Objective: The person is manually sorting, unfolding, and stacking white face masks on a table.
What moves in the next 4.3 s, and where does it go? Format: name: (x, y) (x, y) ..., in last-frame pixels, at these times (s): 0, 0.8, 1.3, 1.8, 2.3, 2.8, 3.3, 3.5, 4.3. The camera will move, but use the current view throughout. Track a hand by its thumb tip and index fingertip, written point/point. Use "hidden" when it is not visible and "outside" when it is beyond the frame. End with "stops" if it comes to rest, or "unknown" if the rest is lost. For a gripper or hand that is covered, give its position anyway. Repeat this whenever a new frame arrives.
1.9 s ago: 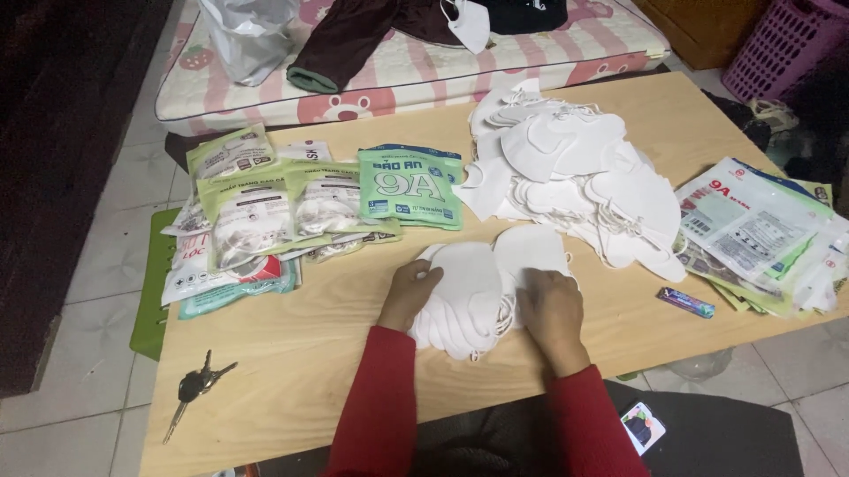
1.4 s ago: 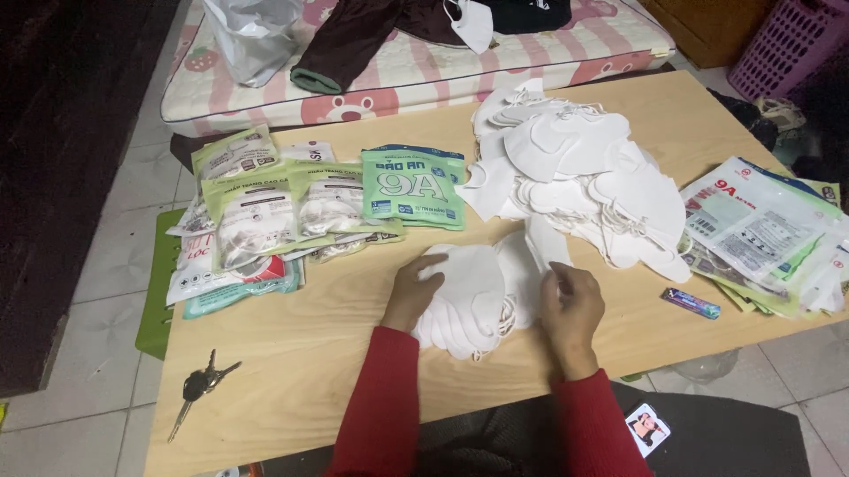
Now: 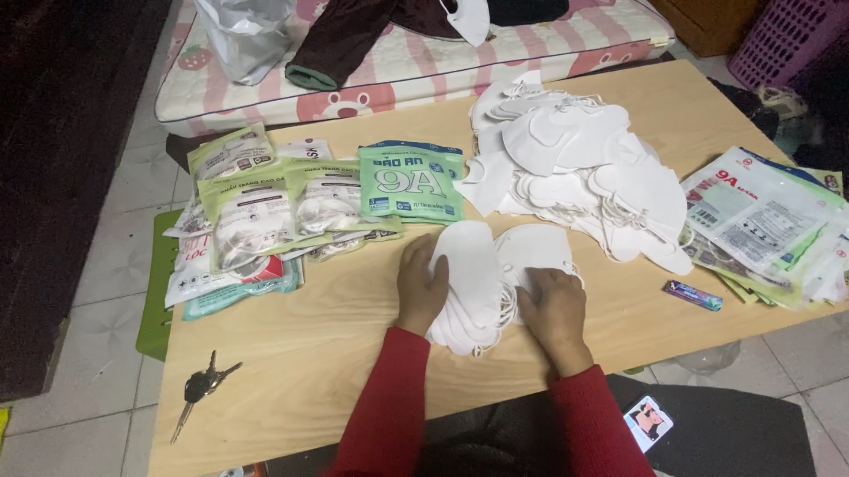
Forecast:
small stack of white face masks: (533, 257) (533, 257) (533, 257) (533, 257) (533, 257) (533, 257) (533, 257) (552, 269) (596, 251)
left hand: (442, 255)/(438, 251) (452, 255)/(454, 249) (439, 257)/(432, 246) (452, 258)/(452, 256) (447, 260)/(447, 256) (451, 266)/(457, 258) (457, 265)/(458, 266) (459, 266)/(459, 264) (447, 261)/(443, 244)
right hand: (520, 292)/(529, 274) (478, 298)/(473, 288) (526, 293)/(536, 280) (546, 277)/(546, 272) (517, 281)/(524, 266) (558, 283)/(556, 273) (529, 275)/(532, 264) (541, 272)/(573, 258) (591, 255)/(597, 253)

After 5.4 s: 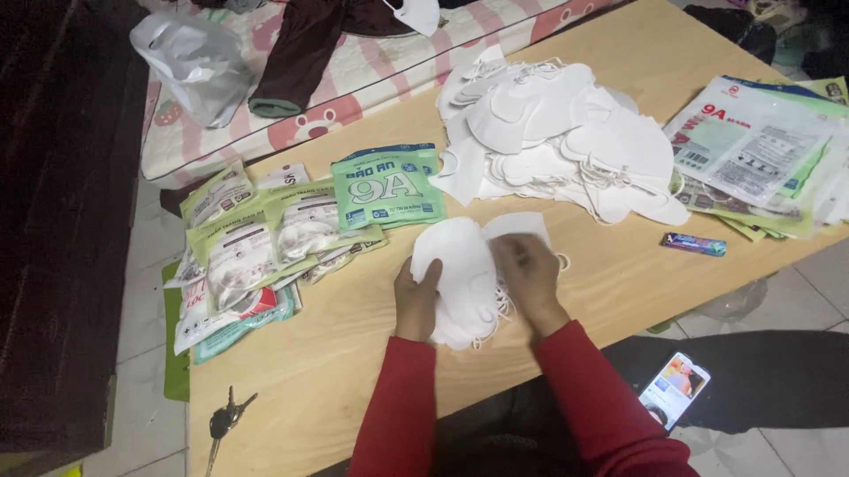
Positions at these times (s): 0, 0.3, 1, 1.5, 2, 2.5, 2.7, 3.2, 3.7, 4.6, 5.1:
stack of white face masks: (459, 281) (461, 281) (447, 275) (496, 238) (533, 218) (540, 222) stops
bunch of white face masks: hidden hidden hidden (392, 245) (465, 270) (461, 273) (459, 252) (469, 271) stops
left hand: (436, 260)/(433, 251) (439, 260)/(400, 237) (409, 256)/(402, 247) (354, 259)/(348, 251) (437, 263)/(423, 250) (432, 257)/(436, 251) (433, 253)/(433, 250) (446, 265)/(440, 243) (441, 254)/(442, 250) (443, 263)/(440, 249) (446, 266)/(435, 252)
right hand: (495, 246)/(500, 241) (523, 252)/(544, 229) (456, 268)/(474, 242) (476, 283)/(480, 243) (531, 243)/(538, 226) (495, 269)/(499, 273) (454, 290)/(454, 284) (542, 250)/(543, 235) (506, 262)/(504, 266) (543, 247)/(542, 242) (505, 269)/(498, 259)

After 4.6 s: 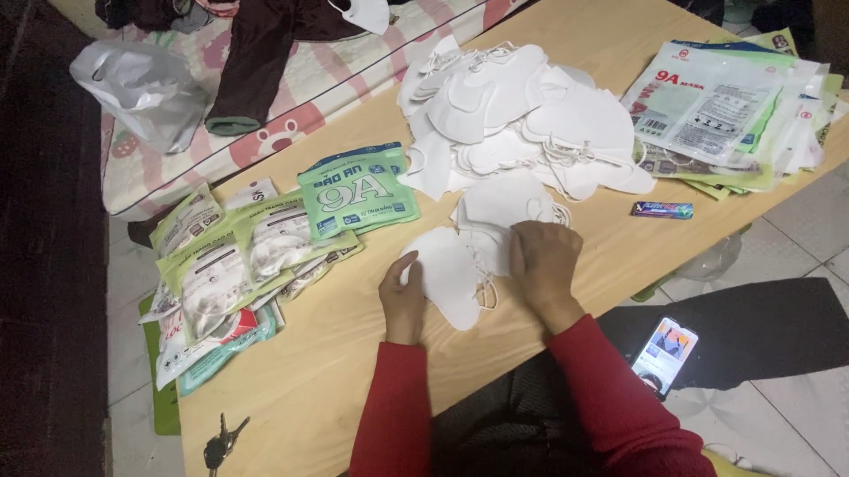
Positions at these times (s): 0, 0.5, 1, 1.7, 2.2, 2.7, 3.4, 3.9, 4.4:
bunch of white face masks: (444, 274) (440, 274) (441, 273) (440, 253) (434, 254) (434, 257) (444, 263) stops
left hand: (417, 266)/(413, 253) (421, 269)/(409, 256) (417, 270)/(414, 257) (417, 253)/(418, 256) (418, 259)/(412, 259) (422, 267)/(400, 243) (419, 269)/(416, 253) (410, 248)/(423, 252) (420, 265)/(408, 248)
right hand: (513, 237)/(513, 233) (478, 265)/(471, 255) (521, 240)/(517, 230) (452, 286)/(443, 277) (459, 275)/(457, 262) (468, 271)/(456, 260) (509, 237)/(518, 213) (477, 271)/(474, 268) (523, 244)/(530, 224)

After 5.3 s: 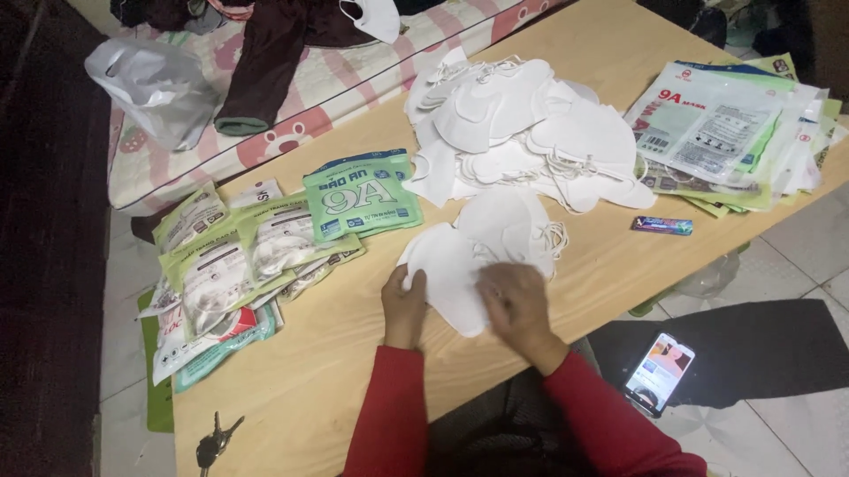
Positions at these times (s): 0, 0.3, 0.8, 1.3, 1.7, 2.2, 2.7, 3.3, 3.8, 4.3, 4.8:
bunch of white face masks: (444, 276) (441, 281) (443, 282) (446, 285) (447, 283) (446, 285) (448, 287) (443, 285) (444, 288) stops
left hand: (420, 273)/(419, 264) (409, 271)/(392, 248) (404, 259)/(419, 264) (412, 275)/(409, 274) (418, 275)/(410, 265) (421, 280)/(423, 261) (417, 271)/(419, 262) (408, 272)/(410, 266) (411, 279)/(415, 262) (408, 271)/(413, 264) (408, 279)/(413, 265)
right hand: (479, 285)/(478, 276) (504, 274)/(507, 258) (480, 300)/(474, 295) (519, 271)/(523, 253) (500, 279)/(496, 274) (487, 284)/(495, 265) (525, 269)/(518, 261) (491, 263)/(497, 234) (509, 228)/(506, 226) (452, 284)/(448, 273) (513, 251)/(511, 238)

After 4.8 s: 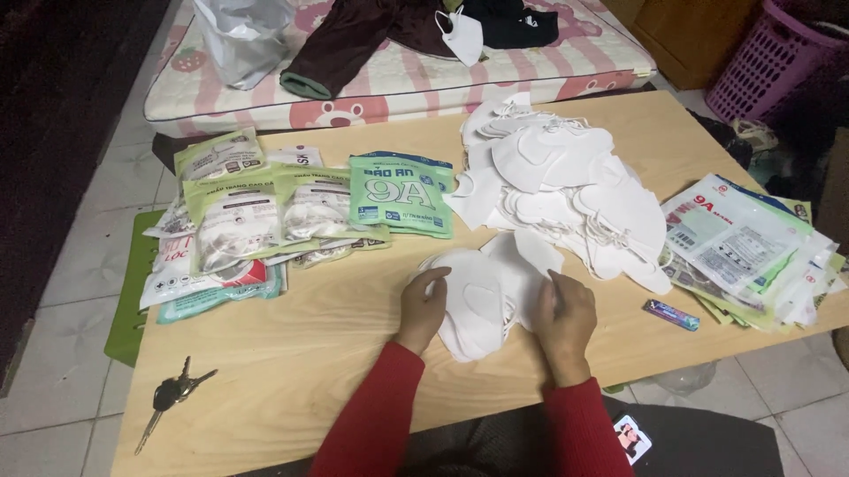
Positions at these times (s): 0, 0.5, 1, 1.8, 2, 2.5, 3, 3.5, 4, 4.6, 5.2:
stack of white face masks: (517, 276) (517, 276) (517, 276) (517, 276) (517, 276) (517, 276) (542, 271) (529, 260) (529, 260) (528, 266) (569, 268)
left hand: (443, 281)/(448, 269) (446, 276)/(431, 271) (439, 280)/(451, 269) (422, 255)/(451, 263) (453, 269)/(446, 267) (451, 273)/(430, 270) (450, 276)/(451, 268) (442, 273)/(449, 274) (443, 259)/(449, 261) (450, 275)/(441, 273) (451, 280)/(451, 263)
right hand: (548, 286)/(548, 274) (506, 299)/(505, 289) (560, 276)/(563, 273) (539, 285)/(541, 284) (489, 295)/(492, 290) (528, 280)/(552, 262) (573, 271)/(575, 267) (549, 279)/(556, 278) (507, 285)/(511, 277) (531, 275)/(562, 256) (605, 267)/(621, 258)

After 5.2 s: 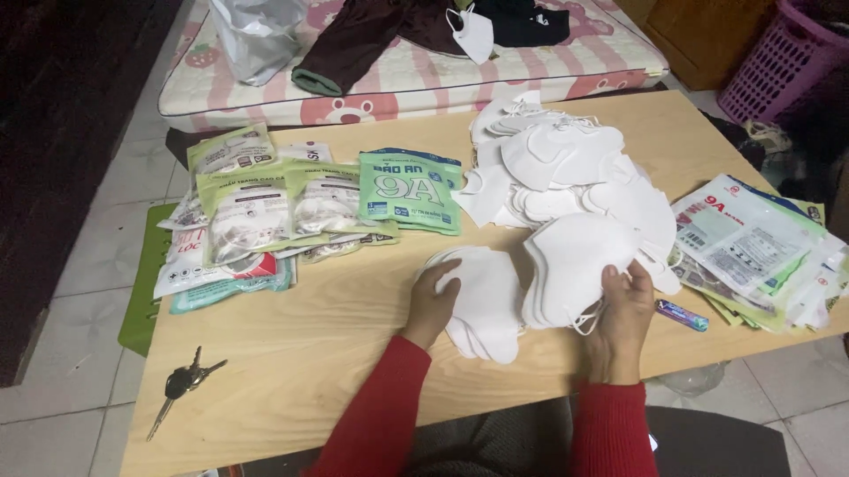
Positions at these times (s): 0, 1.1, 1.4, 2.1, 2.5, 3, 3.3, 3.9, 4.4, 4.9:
stack of white face masks: (577, 269) (508, 285) (505, 285) hidden hidden hidden hidden hidden hidden hidden
bunch of white face masks: (478, 301) (483, 307) (484, 304) (474, 293) (513, 271) (540, 259) stops
white face mask: hidden hidden hidden (460, 264) (433, 264) (458, 286) (464, 289) (456, 309) (458, 301) (456, 313)
left hand: (458, 278)/(458, 261) (448, 268)/(454, 262) (445, 272)/(447, 265) (433, 258)/(427, 242) (399, 256)/(404, 248) (437, 276)/(420, 253) (443, 282)/(444, 259) (454, 267)/(442, 265) (437, 270)/(429, 261) (451, 259)/(445, 256)
right hand: (614, 269)/(630, 260) (546, 284)/(552, 280) (544, 285)/(549, 282) (498, 294)/(513, 277) (490, 315)/(494, 284) (536, 288)/(547, 274) (538, 294)/(541, 273) (475, 331)/(472, 301) (532, 302)/(534, 282) (474, 337)/(465, 313)

